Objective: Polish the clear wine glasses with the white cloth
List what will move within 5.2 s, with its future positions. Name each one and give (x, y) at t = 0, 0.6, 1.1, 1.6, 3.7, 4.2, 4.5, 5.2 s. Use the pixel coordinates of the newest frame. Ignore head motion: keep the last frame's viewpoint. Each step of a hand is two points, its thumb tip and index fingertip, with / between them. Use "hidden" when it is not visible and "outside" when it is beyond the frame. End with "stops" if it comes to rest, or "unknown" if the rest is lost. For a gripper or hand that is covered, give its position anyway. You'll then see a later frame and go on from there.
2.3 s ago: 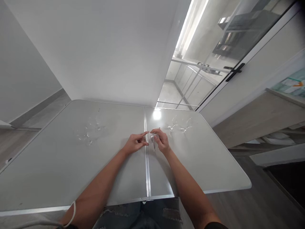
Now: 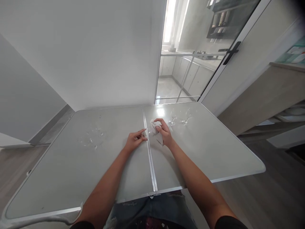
white cloth: (156, 128) (152, 130) (148, 136) (147, 134) (144, 141) (141, 143) (141, 144) (145, 145)
clear wine glass: (150, 131) (148, 129) (146, 136) (143, 128) (138, 131) stops
left hand: (147, 138)/(145, 129) (144, 133)/(144, 136) (148, 140)/(146, 140) (141, 131)/(138, 131) (141, 131)/(137, 123) (142, 131)/(139, 123) (138, 131)/(140, 123) (136, 135)/(139, 124)
right hand: (157, 125)/(156, 121) (159, 123)/(151, 121) (153, 128)/(149, 135) (148, 133)/(147, 121) (142, 139)/(141, 137) (141, 139)/(144, 142) (142, 137)/(141, 142) (144, 138)/(145, 143)

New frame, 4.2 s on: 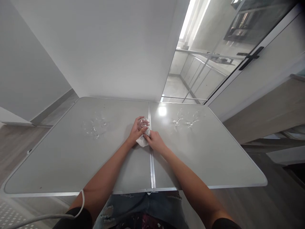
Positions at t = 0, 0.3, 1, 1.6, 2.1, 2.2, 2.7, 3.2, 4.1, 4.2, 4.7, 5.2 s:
white cloth: (143, 139) (144, 139) (148, 141) (160, 125) (151, 133) (148, 131) (148, 136) (148, 136) (154, 135) (158, 145) (167, 147) (179, 147)
clear wine glass: (143, 126) (144, 126) (144, 128) (139, 123) (137, 131) (137, 130) (134, 127) (134, 126) (138, 123) (140, 123) (161, 126) (172, 129)
left hand: (147, 127)/(144, 118) (143, 127)/(145, 118) (141, 130)/(144, 119) (140, 126)/(134, 116) (149, 130)/(146, 130) (149, 130)/(145, 129) (147, 128)/(143, 127) (146, 127)/(142, 127) (146, 125)/(145, 125) (148, 128)/(145, 127) (152, 132)/(151, 125) (149, 128)/(149, 126)
right hand: (144, 134)/(146, 138) (146, 132)/(144, 138) (148, 134)/(148, 139) (162, 122)/(160, 121) (150, 127)/(149, 127) (152, 125)/(148, 126) (150, 126)/(147, 128) (151, 126)/(148, 128) (157, 126)/(157, 136) (150, 130)/(151, 130) (158, 131)/(158, 132) (169, 133)/(171, 133)

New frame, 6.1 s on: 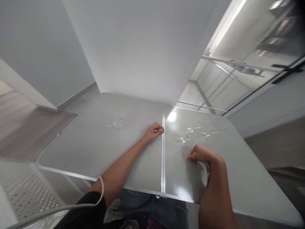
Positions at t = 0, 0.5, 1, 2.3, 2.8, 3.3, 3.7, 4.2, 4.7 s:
white cloth: (204, 170) (134, 143) (154, 145) (163, 127) (158, 127) (158, 127) (157, 128) (157, 129) (155, 129)
clear wine glass: (112, 123) (112, 123) (138, 132) (152, 125) (154, 128) (155, 128) (154, 129) stops
left hand: (164, 131)/(163, 130) (160, 126)/(161, 129) (150, 120)/(156, 131) (149, 129)/(150, 120) (151, 132)/(153, 125) (151, 130)/(153, 124) stops
right hand: (187, 158)/(194, 162) (112, 134)/(113, 121) (146, 120)/(147, 125) (172, 123)/(173, 121) (158, 131)/(161, 118) (162, 127)/(163, 118) (163, 128)/(161, 121) (161, 130)/(157, 124) (159, 129)/(156, 124)

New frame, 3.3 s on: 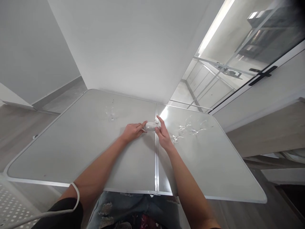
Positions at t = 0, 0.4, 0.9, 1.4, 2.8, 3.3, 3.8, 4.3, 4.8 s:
right hand: (156, 126)/(157, 116) (157, 127)/(154, 119) (155, 129)/(151, 123) (152, 128)/(150, 123) (155, 128)/(156, 129) (156, 127)/(157, 128) (155, 126)/(156, 128) (154, 125)/(156, 127) (156, 128)/(154, 129)

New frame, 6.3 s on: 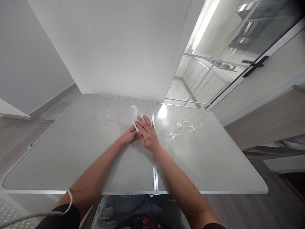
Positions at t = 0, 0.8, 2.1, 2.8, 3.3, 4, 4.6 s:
white cloth: (137, 116) (146, 124) (140, 138) (138, 138) (142, 137) (139, 135) (142, 136)
left hand: (141, 129)/(145, 125) (142, 130)/(139, 119) (139, 126)/(136, 118) (136, 123)/(137, 118) stops
right hand: (141, 131)/(137, 120) (154, 121)/(147, 121) (137, 132)/(137, 133) (138, 132)/(137, 134) (138, 131)/(137, 135) (139, 132)/(140, 133) (140, 130)/(140, 133)

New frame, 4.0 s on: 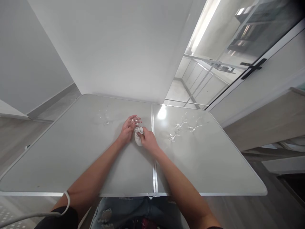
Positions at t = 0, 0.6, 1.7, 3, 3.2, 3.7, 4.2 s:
white cloth: (139, 136) (141, 137) (143, 136) (141, 133) (142, 135) (194, 155) (193, 150)
clear wine glass: (136, 124) (137, 126) (136, 125) (137, 125) (140, 127) (201, 136) (194, 134)
left hand: (135, 123)/(136, 116) (135, 123)/(137, 116) (135, 126)/(136, 115) (136, 127)/(137, 116) (138, 131)/(141, 118) (131, 121)/(129, 131) (137, 126)/(129, 134)
right hand: (138, 133)/(140, 134) (140, 131)/(139, 134) (142, 130)/(142, 135) (139, 135)/(140, 130) (141, 135)/(142, 138) (191, 141)/(188, 142) (192, 138)/(190, 142)

